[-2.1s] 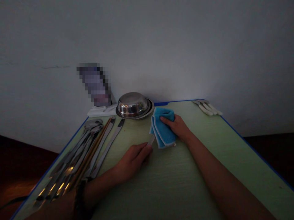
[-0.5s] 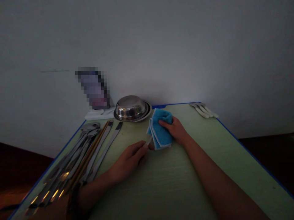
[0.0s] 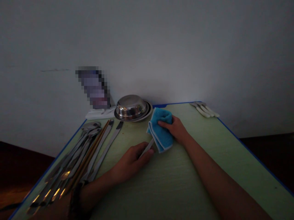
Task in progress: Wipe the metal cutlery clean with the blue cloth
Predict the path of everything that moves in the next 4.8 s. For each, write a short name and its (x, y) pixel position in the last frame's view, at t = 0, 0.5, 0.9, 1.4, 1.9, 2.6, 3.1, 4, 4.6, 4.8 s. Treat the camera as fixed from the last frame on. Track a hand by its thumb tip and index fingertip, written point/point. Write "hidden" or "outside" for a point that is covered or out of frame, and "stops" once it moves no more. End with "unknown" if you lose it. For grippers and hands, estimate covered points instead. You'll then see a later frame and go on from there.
blue cloth: (161, 130) (156, 126) (156, 128) (152, 129) (153, 127) (155, 124) (166, 143) (179, 150) (160, 152) (160, 127)
metal spoon: (151, 143) (149, 144) (147, 146) (144, 147) (151, 142) (156, 131) (151, 124) (158, 139) (164, 146) (165, 133)
left hand: (153, 151)/(154, 157) (150, 146)/(148, 155) (152, 150)/(152, 156) (151, 148)/(149, 157) (153, 149)/(149, 161) (152, 150)/(148, 163) (137, 139)/(138, 149) (141, 136)/(142, 143) (144, 143)/(143, 159) (152, 152)/(148, 161)

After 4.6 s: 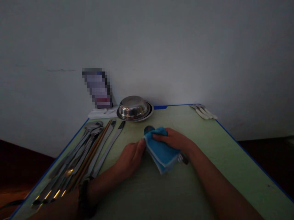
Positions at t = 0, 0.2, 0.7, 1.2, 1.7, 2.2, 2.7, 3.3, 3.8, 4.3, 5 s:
blue cloth: (162, 151) (161, 127) (158, 128) (167, 130) (167, 123) (164, 127) (162, 125) (162, 125) (157, 126) (158, 125) (161, 120)
metal spoon: (165, 145) (165, 134) (156, 135) (153, 141) (155, 138) (149, 138) (147, 139) (153, 141) (149, 143) (149, 141) (153, 138)
left hand: (146, 142)/(145, 157) (154, 151)/(150, 160) (152, 149)/(149, 156) (152, 148)/(148, 157) (152, 146)/(153, 149) (147, 140)/(146, 137) (151, 142)/(147, 142) (152, 145)/(154, 146) (153, 146)/(155, 150) (152, 145)/(154, 149) (150, 144)/(147, 155)
right hand: (154, 137)/(156, 142) (164, 118)/(161, 122) (163, 119)/(162, 119) (166, 121)/(165, 118) (171, 116)/(167, 116) (169, 120)/(166, 119) (174, 118)/(166, 119) (171, 118)/(165, 116) (161, 119)/(158, 118) (163, 119)/(159, 117) (171, 115)/(166, 114)

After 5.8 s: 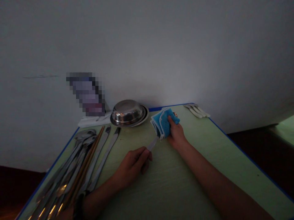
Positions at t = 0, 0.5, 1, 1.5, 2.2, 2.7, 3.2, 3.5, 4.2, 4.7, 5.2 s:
blue cloth: (164, 123) (163, 125) (167, 165) (180, 157) (182, 147) (157, 164) stops
metal spoon: (158, 138) (167, 117) (147, 153) (157, 147) (156, 141) (149, 128) (167, 125) (189, 115) (189, 112) stops
left hand: (150, 151)/(151, 162) (148, 148)/(150, 157) (144, 145)/(148, 144) (137, 140)/(142, 144) (131, 136)/(136, 139) (124, 124)/(129, 128) (154, 124)/(151, 117) (174, 137)/(171, 134) (176, 135)/(172, 136) stops
right hand: (169, 115)/(166, 116) (166, 116)/(161, 120) (155, 161)/(157, 162) (169, 149)/(173, 153) (174, 137)/(174, 141) (173, 119)/(164, 118) (181, 126)/(176, 134) (195, 120)/(192, 119) (194, 121)/(193, 116) (194, 121)/(193, 116) (194, 121)/(195, 116)

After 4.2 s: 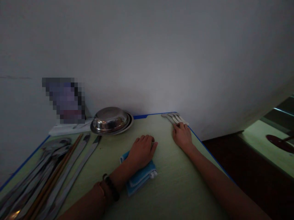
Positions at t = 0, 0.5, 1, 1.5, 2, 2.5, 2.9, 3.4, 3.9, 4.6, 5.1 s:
blue cloth: (139, 173) (139, 173) (139, 173) (139, 173) (139, 173) (139, 173) (139, 173) (139, 173) (139, 173) (144, 140) (152, 130)
metal soup spoon: hidden hidden hidden hidden hidden hidden hidden hidden (63, 168) (119, 162) (124, 165)
left hand: (157, 143)/(154, 144) (157, 143)/(154, 144) (156, 144)/(154, 144) (156, 143)/(155, 144) (121, 154)/(120, 151) (50, 162)/(43, 159) (46, 166)/(44, 168) (49, 164)/(45, 167) (73, 157)/(71, 163) (123, 150)/(125, 154) (129, 154)/(131, 158)
right hand: (175, 130)/(174, 125) (175, 129)/(175, 125) (175, 129)/(176, 124) (174, 129)/(176, 123) (135, 162)/(133, 147) (120, 154)/(118, 145) (120, 152)/(118, 144) (121, 152)/(119, 145) (122, 152)/(120, 150) (150, 133)/(148, 134) (153, 130)/(154, 124)

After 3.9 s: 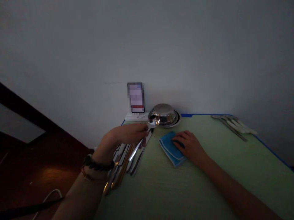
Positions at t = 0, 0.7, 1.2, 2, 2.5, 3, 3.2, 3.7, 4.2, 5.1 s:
blue cloth: (173, 149) (195, 135) (211, 127) (197, 137) (198, 137) (203, 134) (204, 133) (201, 135) stops
metal soup spoon: (142, 141) (176, 149) (181, 153) (189, 151) (191, 153) (193, 149) (191, 146) (190, 150) stops
left hand: (148, 135)/(146, 138) (179, 140)/(180, 144) (185, 144)/(186, 149) (193, 155)/(192, 159) (193, 157)/(189, 164) (192, 155)/(188, 165) (190, 152)/(186, 162) (192, 154)/(186, 167) stops
right hand: (175, 142)/(172, 140) (202, 131)/(199, 131) (213, 128)/(211, 122) (205, 131)/(197, 133) (196, 139)/(194, 135) (206, 129)/(200, 129) (202, 132)/(199, 129) (206, 130)/(198, 131) (201, 132)/(199, 132) (203, 131)/(198, 134)

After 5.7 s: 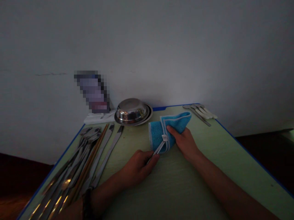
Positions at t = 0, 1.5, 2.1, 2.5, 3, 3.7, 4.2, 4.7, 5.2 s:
blue cloth: (167, 130) (167, 130) (169, 131) (176, 125) (172, 129) (168, 134) (191, 118) (182, 144) (165, 120)
metal soup spoon: (158, 150) (158, 150) (158, 152) (160, 145) (159, 147) (153, 137) (157, 139) (164, 151) (157, 142)
left hand: (159, 157)/(152, 170) (160, 157)/(152, 170) (160, 159)/(152, 170) (156, 154)/(150, 167) (158, 155)/(152, 168) (149, 144)/(145, 161) (153, 147)/(147, 163) (157, 155)/(150, 172) (154, 150)/(151, 165)
right hand: (169, 127)/(166, 126) (169, 128)/(167, 128) (172, 124)/(169, 131) (179, 127)/(177, 112) (190, 113)/(172, 114) (173, 124)/(176, 114) (202, 109)/(204, 109) (180, 120)/(184, 113) (172, 125)/(170, 122)

